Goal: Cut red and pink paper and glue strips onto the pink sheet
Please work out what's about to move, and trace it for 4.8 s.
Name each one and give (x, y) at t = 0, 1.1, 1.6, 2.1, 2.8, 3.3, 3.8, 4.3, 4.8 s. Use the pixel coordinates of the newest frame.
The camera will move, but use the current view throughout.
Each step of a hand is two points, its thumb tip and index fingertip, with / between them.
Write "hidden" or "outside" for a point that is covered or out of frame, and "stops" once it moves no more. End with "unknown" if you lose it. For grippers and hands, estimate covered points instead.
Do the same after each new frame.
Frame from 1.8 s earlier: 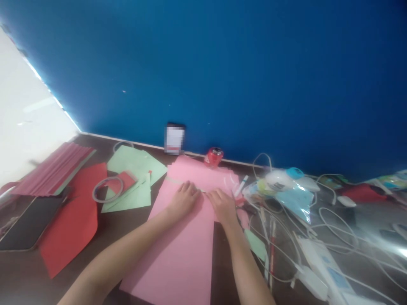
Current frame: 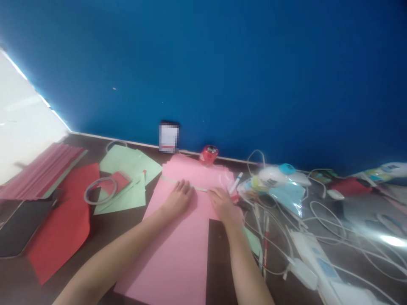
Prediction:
large pink paper sheet: (172, 239) (172, 239) (172, 239) (172, 239) (172, 239) (172, 242) (182, 244) stops
left hand: (191, 198)/(193, 189) (192, 200)/(195, 188) (192, 199)/(195, 189) (191, 197)/(195, 188) (194, 190)/(196, 194) (194, 192)/(196, 196) (189, 190)/(189, 194) stops
right hand: (213, 195)/(206, 193) (213, 197)/(205, 197) (217, 192)/(213, 191) (214, 191)/(214, 192) (204, 191)/(209, 185) (205, 189)/(207, 185) (224, 189)/(221, 189) (228, 219)/(229, 218) (232, 221)/(231, 222)

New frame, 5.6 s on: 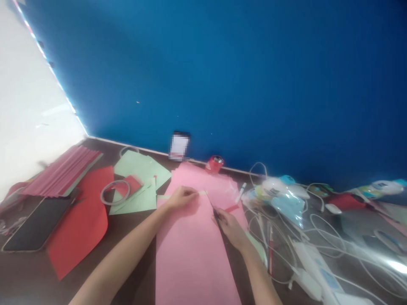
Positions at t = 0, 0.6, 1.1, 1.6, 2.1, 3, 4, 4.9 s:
black-handled scissors: (215, 212) (212, 209) (212, 208) (211, 207) (212, 206) (212, 206) (214, 206) (230, 204)
right hand: (211, 217)/(210, 217) (209, 211)/(206, 213) (212, 211)/(207, 213) (211, 209)/(207, 212) (211, 209)/(209, 214) (212, 209)/(213, 217) (213, 209)/(214, 215) (227, 209)/(234, 206)

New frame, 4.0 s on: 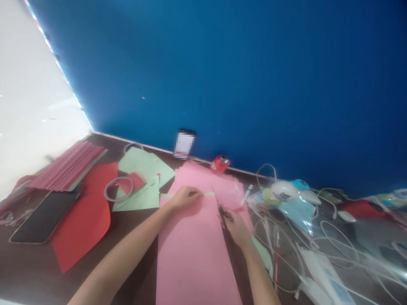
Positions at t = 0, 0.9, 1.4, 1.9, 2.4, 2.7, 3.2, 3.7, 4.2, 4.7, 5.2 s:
large pink paper sheet: (194, 247) (194, 250) (194, 250) (194, 250) (194, 250) (195, 250) (195, 250) (195, 253) (193, 249) (189, 236) (189, 236)
black-handled scissors: (220, 209) (237, 208) (228, 216) (229, 217) (229, 217) (229, 217) (229, 217) (229, 217) (229, 217) (226, 212) (225, 215)
left hand: (201, 197)/(199, 203) (199, 195)/(199, 200) (199, 199)/(200, 204) (199, 197)/(201, 203) (198, 198)/(200, 203) (198, 198)/(200, 202) (199, 197)/(202, 200) (197, 198)/(202, 196) (175, 171)/(181, 172) (135, 174)/(138, 170) (138, 184)/(139, 178)
right hand: (218, 211)/(218, 217) (232, 211)/(239, 209) (229, 213)/(229, 210) (217, 195)/(216, 197) (228, 197)/(225, 201) (229, 203)/(227, 206) (218, 194)/(215, 194) (208, 201)/(207, 202) (220, 190)/(219, 185) (226, 202)/(218, 192) (254, 219)/(246, 212)

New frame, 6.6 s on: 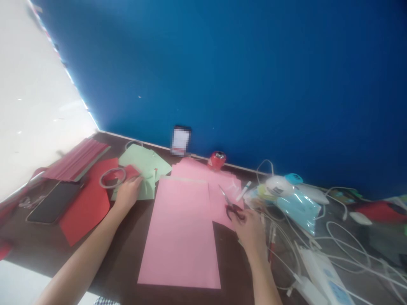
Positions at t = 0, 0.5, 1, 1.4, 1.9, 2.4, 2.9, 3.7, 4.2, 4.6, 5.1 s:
large pink paper sheet: (181, 227) (181, 227) (181, 227) (180, 234) (214, 198) (200, 197) (199, 211) (189, 234) stops
short pale green paper strip: (200, 181) (200, 181) (200, 181) (207, 190) (258, 225) (245, 220) (195, 259) (170, 289) hidden hidden hidden
long pale green paper strip: (142, 180) (141, 182) (156, 195) (166, 195) (177, 208) (173, 206) (153, 187) (174, 199) (184, 173) (187, 173) (186, 166)
left hand: (137, 184)/(143, 179) (140, 179)/(142, 177) (155, 189)/(157, 184) (166, 199)/(169, 192) (178, 229)/(182, 210) (168, 212)/(174, 210) (158, 195)/(166, 192) (177, 189)/(181, 185) (184, 187)/(181, 172) (186, 188)/(188, 193) (183, 186)/(185, 190)
right hand: (231, 211)/(235, 215) (239, 211)/(237, 213) (217, 217)/(216, 214) (209, 220)/(214, 209) (206, 216)/(204, 211) (261, 220)/(243, 204) (229, 212)/(231, 208) (200, 220)/(194, 214) (185, 190)/(187, 187) (189, 184)/(192, 185) (188, 185)/(189, 185)

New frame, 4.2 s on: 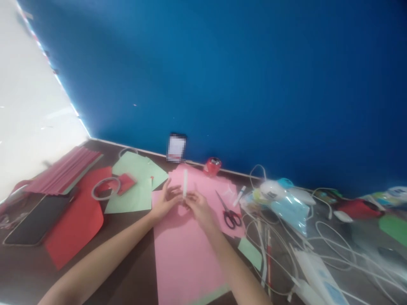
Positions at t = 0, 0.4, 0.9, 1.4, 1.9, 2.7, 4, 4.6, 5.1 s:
long pale green paper strip: (185, 185) (189, 187) (184, 183) (176, 186) (172, 186) (173, 189) (172, 187) (181, 192) (184, 193)
left hand: (181, 195)/(177, 179) (183, 196)/(185, 201) (180, 193)/(182, 198) (178, 195)/(182, 197) (179, 196)/(184, 197) (179, 196)/(183, 196) (179, 197)/(182, 200) (170, 195)/(169, 199) (166, 194)/(166, 197)
right hand: (183, 197)/(184, 194) (186, 191)/(188, 192) (185, 193)/(185, 192) (183, 195)/(180, 194) (183, 195)/(180, 194) (182, 195)/(179, 195) (189, 191)/(186, 193) (208, 185)/(207, 187) (233, 186)/(229, 189)

